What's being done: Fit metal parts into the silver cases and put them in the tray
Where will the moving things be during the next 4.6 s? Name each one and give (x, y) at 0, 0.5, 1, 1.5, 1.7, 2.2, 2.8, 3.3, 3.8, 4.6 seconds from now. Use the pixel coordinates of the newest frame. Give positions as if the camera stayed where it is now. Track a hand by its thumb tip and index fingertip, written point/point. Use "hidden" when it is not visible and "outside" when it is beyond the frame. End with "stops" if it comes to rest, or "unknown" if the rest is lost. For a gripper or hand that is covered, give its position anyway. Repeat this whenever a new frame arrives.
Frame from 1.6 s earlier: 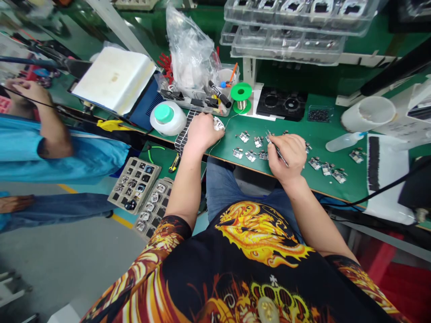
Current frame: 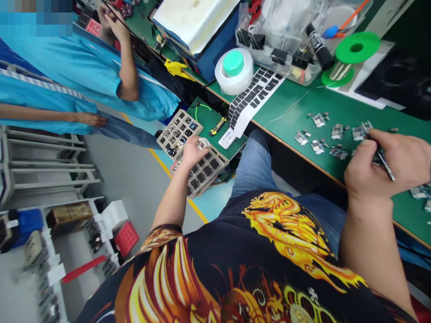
silver watch case: (202, 144) (201, 152) (197, 158) (190, 167) (194, 168) stops
silver watch case: (204, 143) (204, 151) (206, 155) stops
black tweezers: (383, 161) (384, 163) (384, 163) (384, 162) (384, 162) (383, 158) (384, 162) (384, 163) (368, 183) (347, 210)
left hand: (207, 149)/(204, 143) (206, 157)/(201, 151) (202, 163)/(196, 161) (196, 173)/(191, 166) (196, 172)/(191, 166) (188, 175)/(187, 170) (191, 154)/(189, 153) (191, 153)/(190, 157) (250, 167)/(244, 173) (269, 145)/(265, 146)
right hand: (359, 148)/(365, 133) (361, 145)/(365, 134) (362, 146)/(365, 134) (360, 147)/(365, 132) (362, 147)/(364, 133) (361, 141)/(363, 132) (362, 140)/(362, 133) (362, 145)/(364, 134) (374, 142)/(375, 132) (328, 193)/(326, 185)

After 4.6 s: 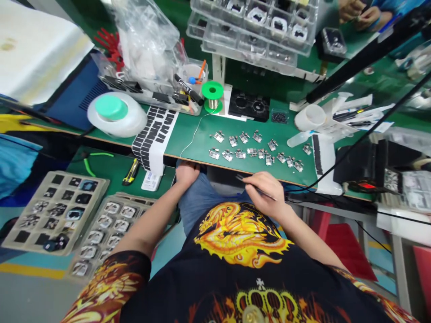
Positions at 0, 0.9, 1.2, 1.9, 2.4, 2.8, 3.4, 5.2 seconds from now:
black tweezers: (259, 190) hidden hidden hidden hidden hidden (316, 171) (313, 172)
left hand: (198, 165)/(196, 166) (207, 166)/(204, 161) unknown

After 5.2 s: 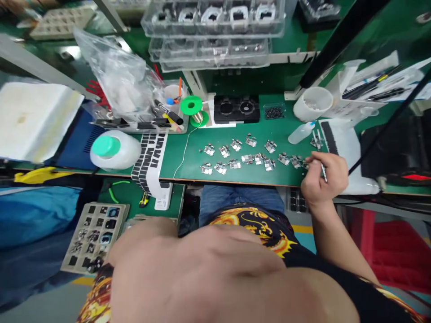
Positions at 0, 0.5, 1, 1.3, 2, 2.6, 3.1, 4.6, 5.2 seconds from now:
black tweezers: (324, 172) (323, 175) (317, 176) (321, 174) (319, 161) (312, 157) stops
small metal circuit part: (316, 141) (316, 141) (316, 141) (316, 141) (316, 141) (318, 140) (315, 145) (223, 171) (221, 169)
right hand: (313, 161)/(309, 152) (317, 162)/(312, 152) (311, 165)/(305, 154) (318, 169)/(316, 154) (325, 166)/(314, 156) (319, 145)/(319, 143) (315, 146)/(317, 145) (230, 174)/(227, 174) (228, 177)/(223, 176)

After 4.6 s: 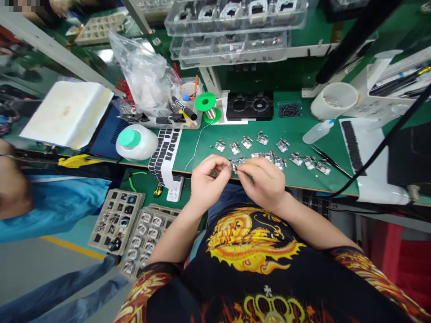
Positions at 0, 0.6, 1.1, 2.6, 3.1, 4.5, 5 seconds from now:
small metal circuit part: (234, 167) (232, 165) (230, 166) (244, 160) (207, 156) (195, 158) (195, 158)
left hand: (230, 166)/(232, 169) (228, 165)/(230, 165) (228, 166)/(227, 164) (213, 160)/(205, 161) (202, 183)/(200, 174) (202, 170)/(203, 170) (205, 170)/(207, 169)
right hand: (240, 171)/(237, 170) (238, 174)/(233, 173) (236, 175)/(231, 174) (253, 155)/(250, 156) (210, 153)/(206, 155) (217, 166)/(220, 164) (216, 165)/(219, 168)

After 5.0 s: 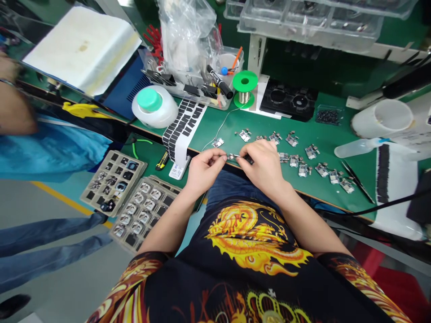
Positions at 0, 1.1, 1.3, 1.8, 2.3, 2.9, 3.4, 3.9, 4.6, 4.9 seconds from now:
small metal circuit part: (232, 157) (232, 157) (231, 158) (233, 156) (233, 155) (233, 154) (237, 148) (221, 150) stops
left hand: (227, 157)/(227, 157) (230, 156)/(229, 158) (228, 157)/(228, 159) (227, 158)/(229, 159) (230, 156)/(231, 157) (229, 155)/(229, 159) (221, 159)/(218, 158) (229, 189)/(224, 185) (238, 190)/(237, 187) (242, 177)/(239, 182)
right hand: (240, 155)/(242, 159) (237, 160)/(238, 163) (235, 162)/(237, 166) (239, 158)/(240, 164) (237, 158)/(239, 166) (241, 156)/(242, 161) (243, 149)/(243, 151) (227, 147)/(227, 148) (260, 145)/(254, 146) (249, 160)/(255, 160)

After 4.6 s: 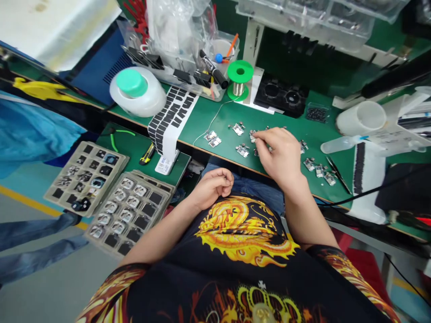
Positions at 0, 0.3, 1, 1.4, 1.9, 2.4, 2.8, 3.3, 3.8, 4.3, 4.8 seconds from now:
left hand: (232, 184)/(231, 181) (236, 171)/(233, 176) (232, 156)/(232, 157) (241, 154)/(240, 156) (239, 156)/(240, 158) (235, 156)/(239, 160) (235, 157)/(239, 164) (233, 156)/(235, 162) (228, 167)/(225, 166) (234, 186)/(234, 177) (235, 188)/(239, 178)
right hand: (255, 139)/(248, 140) (243, 154)/(248, 154) (245, 155)/(248, 159) (248, 158)/(246, 160) (247, 157)/(246, 160) (244, 163)/(244, 162) (247, 159)/(246, 163) (244, 157)/(245, 164) (245, 150)/(244, 148) (243, 153)/(244, 155) (242, 150)/(246, 153)

